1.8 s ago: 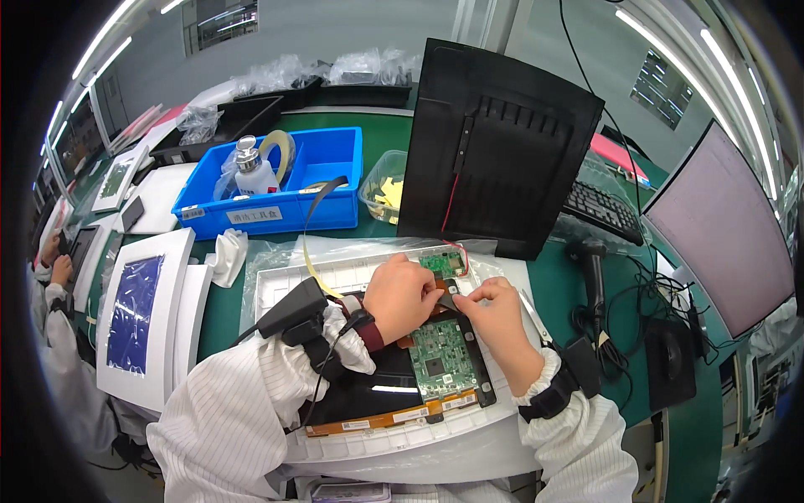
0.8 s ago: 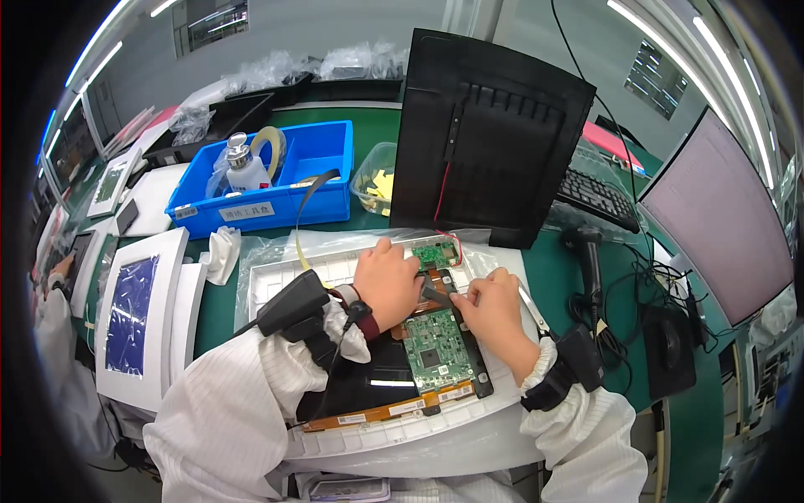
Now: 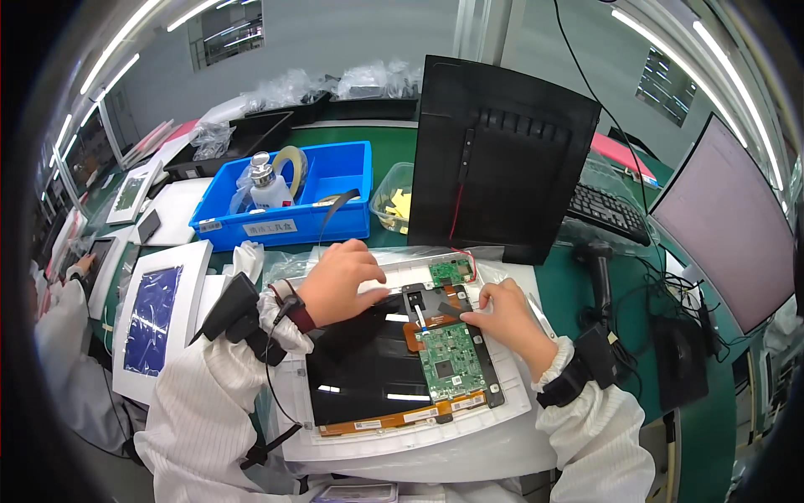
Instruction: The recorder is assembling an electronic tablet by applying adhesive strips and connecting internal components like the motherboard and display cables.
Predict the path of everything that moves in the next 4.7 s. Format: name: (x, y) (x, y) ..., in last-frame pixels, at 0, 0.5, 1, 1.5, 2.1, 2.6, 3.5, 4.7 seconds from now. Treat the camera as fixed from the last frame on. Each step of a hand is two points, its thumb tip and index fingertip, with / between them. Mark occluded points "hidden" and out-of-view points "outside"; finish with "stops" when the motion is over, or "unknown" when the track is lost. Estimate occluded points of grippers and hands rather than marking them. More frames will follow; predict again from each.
black-handled scissors: (543, 321) (547, 325) (556, 344) (596, 318) (487, 444) (469, 437) (468, 435) (450, 419)
long black tape strip with yellow backing: (320, 236) (317, 253) (330, 269) (313, 279) (316, 282) (322, 287) (324, 283) (287, 289)
left hand: (383, 295)/(381, 287) (369, 289)/(368, 286) (397, 313)/(397, 312) (426, 352)/(436, 344) (438, 386)/(439, 374) (446, 395)/(444, 386) (447, 394)/(445, 389) (432, 347)/(433, 367)
right hand: (467, 317)/(485, 309) (544, 334)/(552, 324) (563, 375)/(571, 352) (577, 358)/(580, 334) (475, 461)/(483, 411) (456, 459)/(465, 416) (449, 464)/(461, 414) (460, 446)/(461, 413)

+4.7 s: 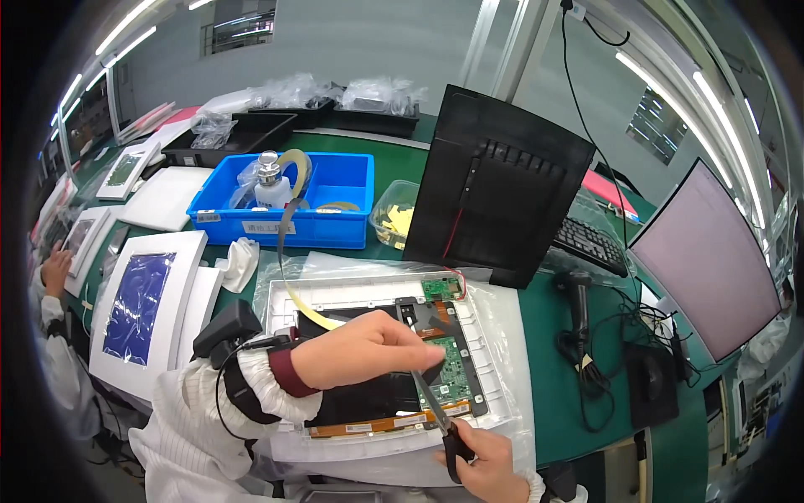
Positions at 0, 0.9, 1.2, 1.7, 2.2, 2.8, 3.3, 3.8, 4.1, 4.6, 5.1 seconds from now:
black-handled scissors: (442, 421) (545, 349) stops
short black tape piece: (433, 371) (438, 393) (451, 412) (448, 420) (443, 420) (446, 411) (445, 410) (443, 409) (444, 408) (444, 405) (455, 405)
small yellow backing paper: hidden hidden hidden hidden hidden (447, 409) (446, 407) (444, 406) (445, 406) (444, 402) (425, 382)
left hand: (431, 353)/(428, 372) (422, 405)/(421, 393) (434, 426)/(440, 416) (435, 430)/(438, 421) (431, 425)/(437, 415) (428, 420)/(437, 409) (427, 420)/(437, 410) (427, 421)/(437, 411) (429, 421)/(437, 409) (427, 417)/(438, 406) (410, 371)/(411, 372)
right hand: (446, 450)/(449, 418) (547, 377)/(555, 364) (459, 423)/(463, 409) (454, 425)/(458, 414) (445, 428)/(451, 417) (442, 424)/(445, 414) (443, 425)/(444, 413) (444, 426)/(443, 413) (443, 425)/(444, 412) (441, 422)/(446, 413) (468, 419)/(467, 412)

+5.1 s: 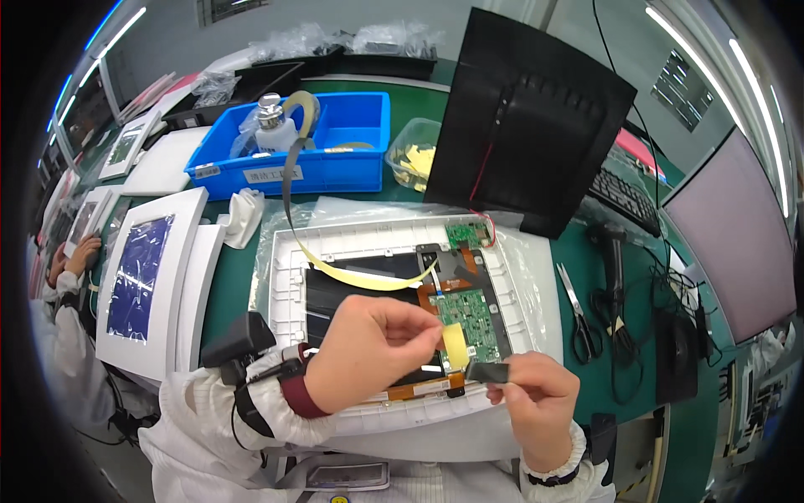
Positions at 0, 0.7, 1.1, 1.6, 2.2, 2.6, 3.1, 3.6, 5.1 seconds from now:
short black tape piece: (487, 372) (510, 350) (492, 355) (463, 319) (422, 259) (425, 283) (432, 281) (437, 278) (457, 281)
left hand: (438, 331)/(438, 332) (409, 137)/(415, 135) (468, 333)/(468, 321) (433, 320)/(437, 306) (396, 267)/(396, 258) (410, 285)/(411, 279) (421, 289)/(420, 280) (415, 272)/(422, 260) (429, 282)/(428, 277)
right hand: (501, 389)/(501, 381) (514, 355)/(508, 357) (492, 359)/(490, 356) (483, 336)/(471, 328) (443, 258)/(448, 260) (436, 290)/(449, 286) (441, 290)/(449, 289) (442, 290)/(447, 288) (449, 293)/(451, 289)

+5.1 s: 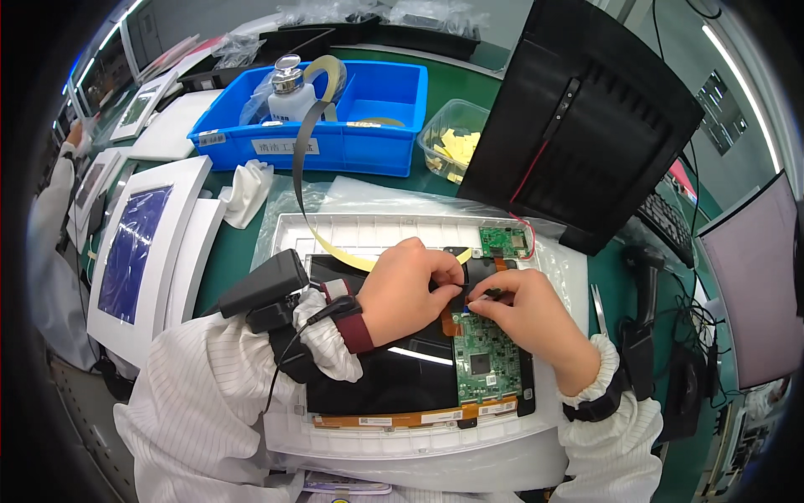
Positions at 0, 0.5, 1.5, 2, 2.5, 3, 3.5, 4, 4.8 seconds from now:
left hand: (452, 292)/(451, 286) (456, 297)/(455, 290) (456, 299)/(454, 293) (449, 287)/(451, 280) (446, 292)/(448, 285) (452, 299)/(453, 294) (451, 303)/(454, 296) (450, 302)/(451, 287) (438, 270)/(454, 258)

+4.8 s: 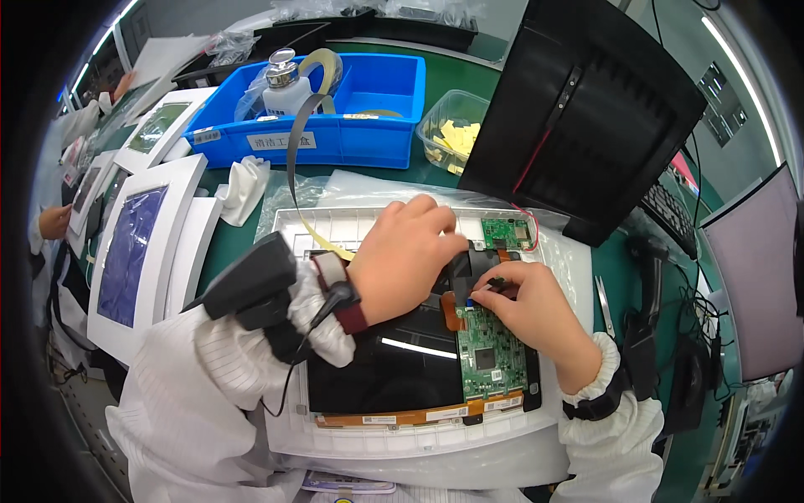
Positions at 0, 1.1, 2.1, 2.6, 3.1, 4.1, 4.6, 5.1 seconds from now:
white ribbon cable with blue tip: (469, 299) (467, 287) (469, 282) stops
left hand: (441, 263)/(457, 251) (419, 286)/(459, 279) (454, 285)/(458, 280) (457, 276)/(459, 264) (465, 276)/(468, 266) stops
right hand: (477, 297)/(481, 291) (487, 284)/(487, 285) (472, 281)/(477, 263) (476, 275)/(475, 267) stops

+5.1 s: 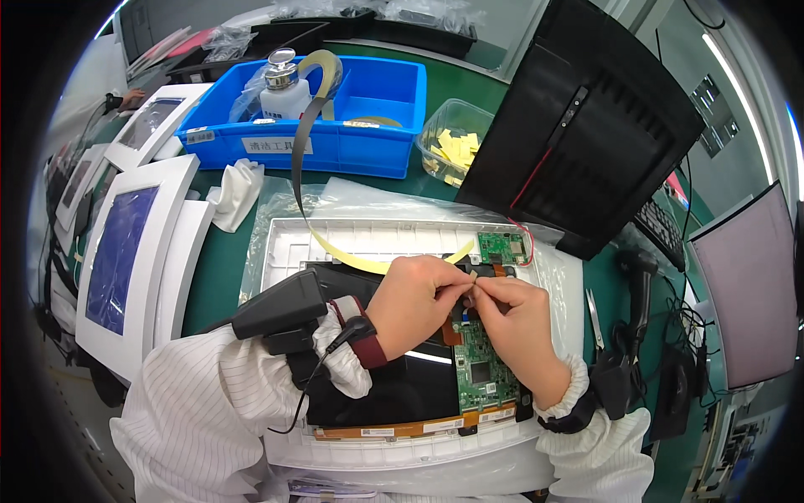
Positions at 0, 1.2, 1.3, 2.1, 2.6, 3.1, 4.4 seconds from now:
left hand: (465, 286)/(468, 276) (465, 288)/(466, 281) (465, 288)/(466, 281) (464, 287)/(462, 284) (464, 287)/(463, 280) (465, 286)/(463, 285) (464, 265)/(442, 264)

